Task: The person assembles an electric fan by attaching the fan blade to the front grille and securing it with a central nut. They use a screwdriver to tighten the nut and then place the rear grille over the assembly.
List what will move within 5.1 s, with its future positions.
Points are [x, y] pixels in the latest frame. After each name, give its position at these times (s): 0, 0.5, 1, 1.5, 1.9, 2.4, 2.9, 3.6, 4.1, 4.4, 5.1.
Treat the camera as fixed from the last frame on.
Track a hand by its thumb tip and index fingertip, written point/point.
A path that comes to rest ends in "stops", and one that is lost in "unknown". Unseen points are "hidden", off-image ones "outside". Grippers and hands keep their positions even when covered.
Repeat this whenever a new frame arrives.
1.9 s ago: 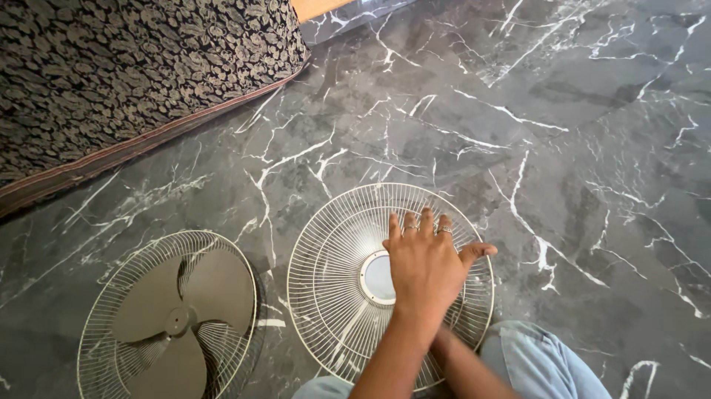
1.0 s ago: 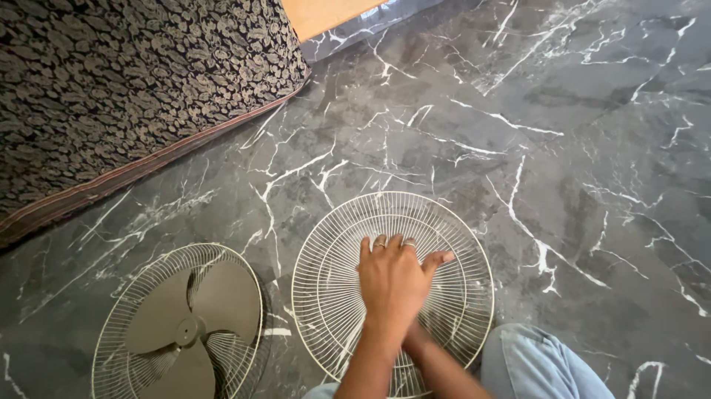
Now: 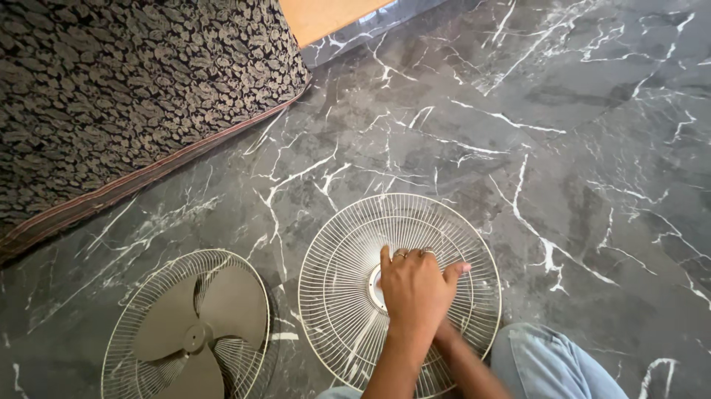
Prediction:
green-handled screwdriver with yellow shaft: hidden hidden hidden hidden hidden hidden hidden hidden hidden [407, 275] [424, 270]
left hand: [469, 257]/[428, 267] [452, 260]/[416, 264] [436, 261]/[412, 254] [436, 251]/[404, 255] [438, 257]/[404, 259] [452, 269]/[426, 257] [431, 243]/[407, 254] [444, 265]/[424, 260] [450, 241]/[437, 249] [427, 267]/[414, 268] [425, 282]/[417, 269]
right hand: [394, 302]/[384, 289] [383, 286]/[378, 270] [399, 260]/[390, 252] [393, 268]/[391, 250] [380, 275]/[375, 258] [411, 272]/[406, 257] [384, 267]/[379, 253] [412, 299]/[405, 295] [423, 298]/[422, 296] [422, 291]/[417, 287] [420, 288]/[418, 287]

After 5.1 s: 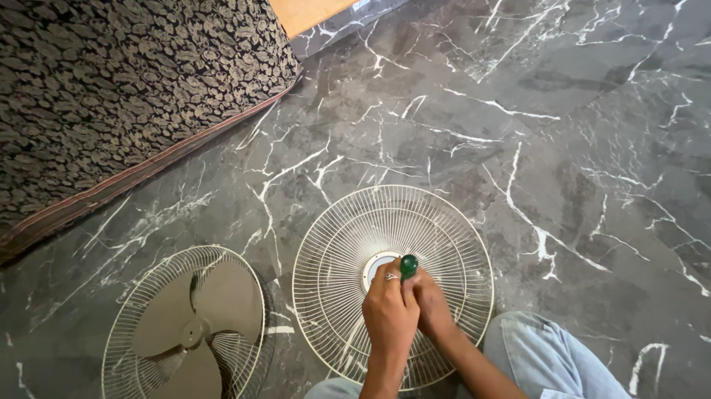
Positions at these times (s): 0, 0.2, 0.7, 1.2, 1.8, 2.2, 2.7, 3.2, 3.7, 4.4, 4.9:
green-handled screwdriver with yellow shaft: [408, 267] [401, 271] [402, 275] [388, 282] [398, 286] [391, 288] [390, 290] [387, 288] [426, 223] [387, 305] [436, 247]
left hand: [408, 279]/[399, 266] [408, 280]/[396, 261] [403, 280]/[399, 256] [400, 280]/[391, 266] [410, 286]/[398, 271] [403, 283]/[390, 267] [404, 284]/[386, 269] [400, 286]/[385, 275] [392, 368]/[375, 358] [420, 394]/[412, 388] [421, 387]/[408, 384]
right hand: [405, 285]/[402, 284] [400, 291]/[403, 294] [398, 298]/[400, 300] [397, 295]/[397, 298] [396, 301]/[398, 302] [399, 294]/[396, 304] [395, 299]/[398, 296] [390, 311]/[390, 306] [421, 271]/[422, 269] [426, 337]/[424, 327] [449, 284]/[455, 286]

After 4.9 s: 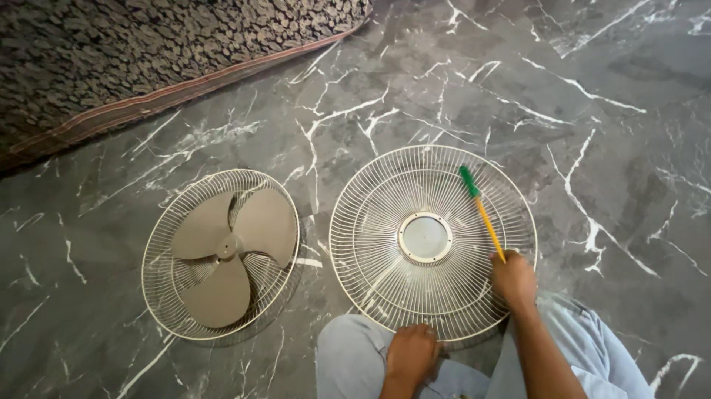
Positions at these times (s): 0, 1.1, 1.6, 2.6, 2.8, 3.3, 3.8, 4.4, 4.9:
green-handled screwdriver with yellow shaft: [484, 217] [501, 207] [494, 210] [485, 207] [483, 208] [477, 213] [478, 193] [482, 194] [488, 203]
left hand: [443, 345]/[429, 339] [423, 265]/[421, 263] [389, 238]/[386, 234] [423, 223]/[421, 221] [418, 226]/[418, 224] [412, 223]/[406, 225] [371, 252]/[369, 243] [385, 256]/[381, 254] [395, 263]/[391, 264]
right hand: [491, 255]/[496, 259] [478, 238]/[471, 239] [471, 243]/[464, 242] [465, 241]/[459, 242] [463, 243]/[457, 244] [459, 250]/[454, 249] [454, 242]/[451, 236] [457, 239]/[455, 235] [460, 237]/[458, 234]

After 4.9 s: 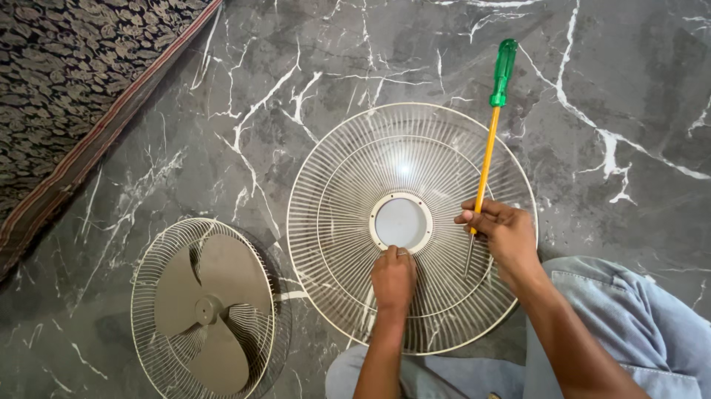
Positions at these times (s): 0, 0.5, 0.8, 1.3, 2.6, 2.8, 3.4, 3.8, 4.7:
green-handled screwdriver with yellow shaft: [489, 151] [486, 140] [400, 214] [322, 311] [352, 291] [353, 291] [355, 290] stops
left hand: [408, 255]/[404, 258] [410, 262]/[410, 254] [379, 265]/[371, 241] [282, 332]/[284, 320] [322, 306]/[321, 298] [323, 307]/[324, 297] [328, 305]/[328, 297] [332, 307]/[331, 300] [336, 310]/[334, 300]
right hand: [465, 213]/[463, 207] [459, 222]/[458, 212] [434, 247]/[425, 239] [432, 242]/[425, 226] [440, 233]/[437, 223] stops

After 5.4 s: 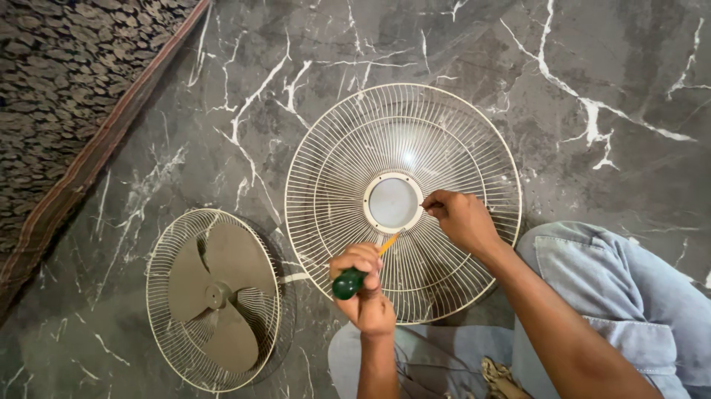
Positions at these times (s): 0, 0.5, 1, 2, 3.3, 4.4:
green-handled screwdriver with yellow shaft: [370, 260] [354, 264] [375, 263] [432, 269] hidden hidden
left hand: [373, 275]/[368, 268] [343, 271]/[346, 282] [391, 254]/[389, 254] [461, 242]/[460, 231] [381, 202]/[343, 188] [439, 208]/[385, 184]
right hand: [432, 211]/[427, 203] [429, 209]/[428, 202] [381, 305]/[369, 254] [392, 351]/[399, 333] [338, 257]/[338, 222] [402, 229]/[394, 201]

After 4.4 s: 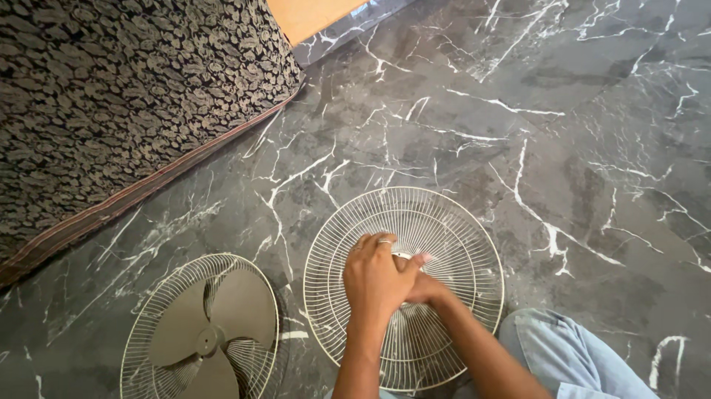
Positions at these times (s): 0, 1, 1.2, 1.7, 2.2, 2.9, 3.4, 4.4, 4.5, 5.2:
left hand: [429, 259]/[393, 240] [409, 238]/[383, 239] [434, 254]/[425, 240] [429, 259]/[418, 239] [409, 271]/[385, 267] [380, 252]/[357, 267] [384, 258]/[363, 254] [386, 242]/[362, 264] [390, 251]/[371, 252] [397, 257]/[369, 256]
right hand: [380, 296]/[377, 273] [395, 300]/[398, 277] [405, 308]/[404, 283] [398, 292]/[395, 292] [389, 292]/[390, 286] [389, 298]/[376, 290] [376, 297]/[374, 295] [387, 291]/[387, 290] stops

